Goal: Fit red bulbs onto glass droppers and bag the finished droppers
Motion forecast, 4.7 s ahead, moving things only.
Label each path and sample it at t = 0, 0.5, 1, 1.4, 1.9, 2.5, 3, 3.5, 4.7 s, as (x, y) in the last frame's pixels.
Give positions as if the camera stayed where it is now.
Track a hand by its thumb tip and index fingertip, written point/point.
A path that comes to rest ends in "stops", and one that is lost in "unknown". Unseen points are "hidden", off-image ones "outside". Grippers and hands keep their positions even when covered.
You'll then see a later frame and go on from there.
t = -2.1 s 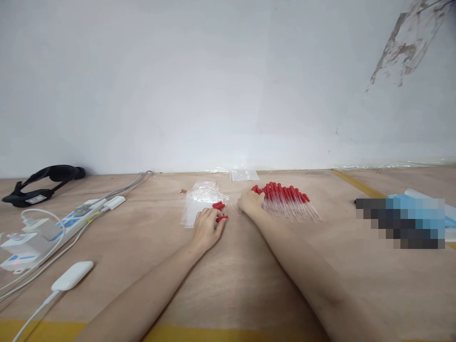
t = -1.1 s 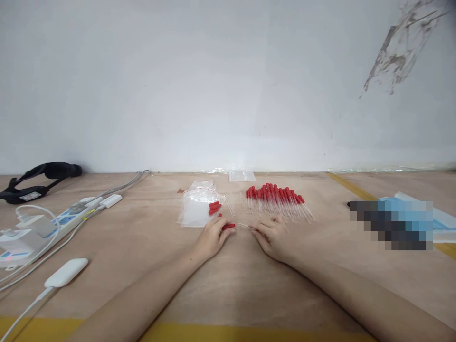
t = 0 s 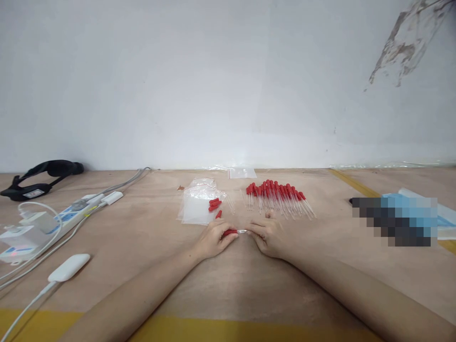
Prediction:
red rubber bulb: (231, 232) (232, 233) (259, 192) (257, 191) (253, 190) hidden hidden hidden hidden
glass dropper tube: (244, 231) (242, 233) (266, 201) (262, 203) (260, 202) hidden hidden hidden hidden
red rubber bulb: (219, 215) (219, 215) (219, 216) (218, 215) (217, 218) (218, 215) (229, 217) (231, 218) (233, 231)
glass dropper tube: hidden hidden hidden hidden hidden hidden (248, 218) (245, 220) (243, 231)
left hand: (237, 235)/(237, 234) (239, 234)/(239, 234) (223, 217)/(225, 214) (221, 218)/(225, 216) (221, 218)/(223, 217) (221, 217)/(222, 216) (230, 220)/(231, 220) (232, 221)/(234, 221) (238, 233)/(240, 233)
right hand: (251, 231)/(245, 232) (245, 231)/(247, 239) (265, 196)/(264, 204) (258, 196)/(259, 201) (252, 194)/(257, 199) (242, 195)/(242, 197) (257, 223)/(250, 218) (251, 224)/(246, 223) (247, 230)/(246, 235)

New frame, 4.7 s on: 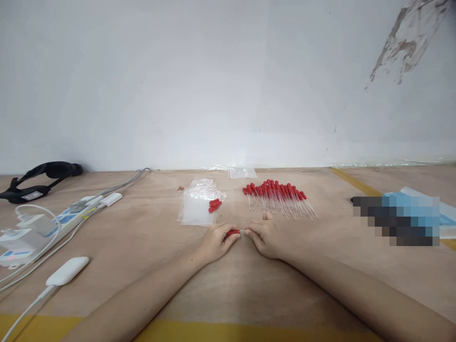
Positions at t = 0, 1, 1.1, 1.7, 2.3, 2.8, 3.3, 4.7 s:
red rubber bulb: (233, 232) (260, 189) (260, 190) hidden hidden hidden hidden hidden
glass dropper tube: (244, 232) (264, 202) (264, 203) hidden hidden hidden hidden hidden
red rubber bulb: (216, 207) hidden hidden (215, 207) (230, 225) (233, 224) (233, 224) (233, 233)
glass dropper tube: hidden hidden hidden hidden (255, 209) (248, 225) (245, 226) (245, 233)
left hand: (239, 234)/(240, 234) (216, 212)/(221, 206) (217, 213)/(220, 207) (215, 212)/(216, 212) (229, 227)/(228, 222) (235, 226)/(238, 225) (236, 227)/(238, 227) (239, 236)/(240, 236)
right hand: (247, 231)/(247, 235) (257, 191)/(263, 196) (257, 192)/(263, 197) (233, 194)/(237, 196) (253, 209)/(253, 210) (257, 227)/(253, 226) (252, 230)/(249, 232) (252, 233)/(250, 237)

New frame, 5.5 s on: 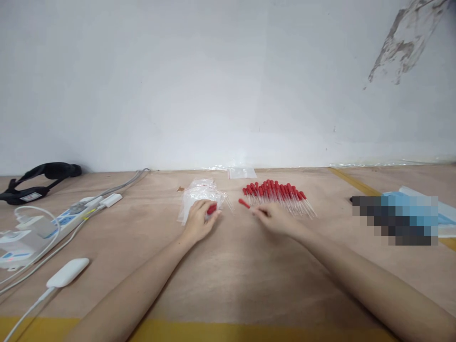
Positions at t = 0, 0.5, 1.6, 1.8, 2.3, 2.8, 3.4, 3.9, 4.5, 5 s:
red rubber bulb: (244, 203) (256, 191) hidden hidden hidden hidden hidden hidden hidden hidden
glass dropper tube: (255, 211) (262, 203) hidden hidden hidden hidden hidden hidden hidden hidden
red rubber bulb: (212, 210) (211, 208) (210, 209) (217, 213) (233, 224) (233, 226) (234, 233) (231, 232) (264, 185) (249, 192)
glass dropper tube: hidden hidden hidden (241, 200) (247, 224) (244, 227) (244, 233) (242, 232) (269, 197) hidden
left hand: (220, 214)/(220, 206) (211, 212)/(213, 207) (212, 211)/(215, 208) (218, 214)/(223, 213) (236, 228)/(238, 223) (238, 229)/(238, 228) (240, 236)/(240, 235) (238, 233)/(238, 232) (213, 212)/(214, 209) (208, 212)/(214, 208)
right hand: (254, 211)/(257, 221) (254, 193)/(258, 199) (230, 200)/(231, 200) (243, 204)/(240, 203) (253, 227)/(248, 225) (252, 230)/(244, 228) (249, 233)/(251, 238) (243, 230)/(246, 239) (265, 191)/(267, 199) (246, 194)/(248, 197)

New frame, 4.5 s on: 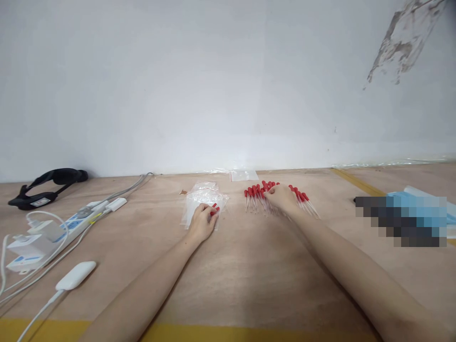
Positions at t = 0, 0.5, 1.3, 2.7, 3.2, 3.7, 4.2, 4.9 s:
red rubber bulb: (266, 187) (252, 195) hidden hidden hidden hidden hidden hidden
red rubber bulb: (214, 210) (215, 210) (225, 219) (235, 233) (235, 234) (232, 229) (232, 230) (257, 185)
glass dropper tube: hidden hidden (246, 210) (247, 233) (247, 232) (245, 228) (246, 231) (266, 194)
left hand: (216, 214)/(217, 212) (211, 215)/(216, 211) (226, 220)/(229, 218) (239, 233)/(242, 236) (241, 236)/(241, 236) (240, 232)/(240, 230) (239, 233)/(240, 231) (213, 212)/(215, 205)
right hand: (267, 193)/(269, 201) (248, 196)/(251, 199) (247, 210)/(246, 209) (254, 232)/(252, 236) (251, 231)/(252, 237) (251, 229)/(250, 229) (253, 230)/(254, 237) (265, 192)/(264, 200)

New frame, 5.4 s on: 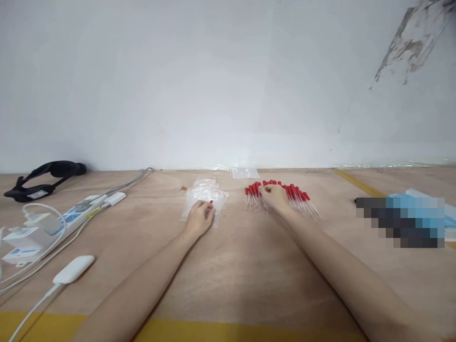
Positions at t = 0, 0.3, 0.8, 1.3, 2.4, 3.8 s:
red rubber bulb: (211, 202) (211, 208) (208, 206) (208, 205) (235, 224) (236, 230)
glass dropper tube: hidden hidden (227, 203) (239, 205) (249, 224) (248, 230)
left hand: (213, 209)/(213, 210) (211, 207)/(208, 212) (209, 206)/(211, 202) (208, 209)/(211, 207) (240, 226)/(243, 224) (244, 233)/(243, 230)
right hand: (260, 189)/(259, 197) (232, 205)/(235, 200) (227, 203)/(233, 203) (245, 209)/(245, 209) (256, 229)/(248, 224) (253, 228)/(256, 236)

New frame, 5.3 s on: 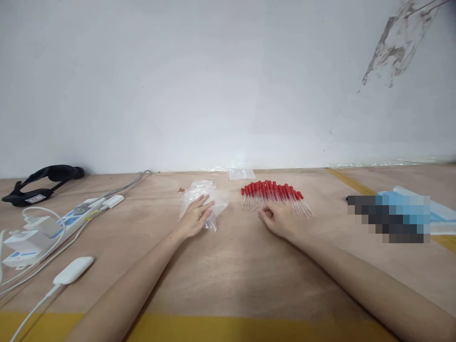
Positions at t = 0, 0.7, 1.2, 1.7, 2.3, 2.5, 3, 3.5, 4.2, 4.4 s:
clear zip bag: (212, 211) (243, 231) (241, 233) (242, 232) (243, 232) (243, 232) (243, 232) (243, 232) (241, 225) (241, 226)
finished dropper with red bulb: hidden hidden hidden hidden hidden hidden (283, 195) (255, 222) (246, 226) (243, 228)
left hand: (210, 209)/(215, 203) (236, 247)/(242, 228) (232, 248)/(239, 225) (228, 239)/(237, 226) (228, 240)/(237, 225) unknown
right hand: (261, 210)/(264, 215) (260, 238)/(252, 230) (263, 260)/(248, 245) (261, 233)/(258, 238) (256, 183)/(258, 183) (256, 184)/(256, 184) (277, 184)/(280, 181) (265, 216)/(269, 214) (255, 230)/(255, 227) (255, 227)/(253, 230)

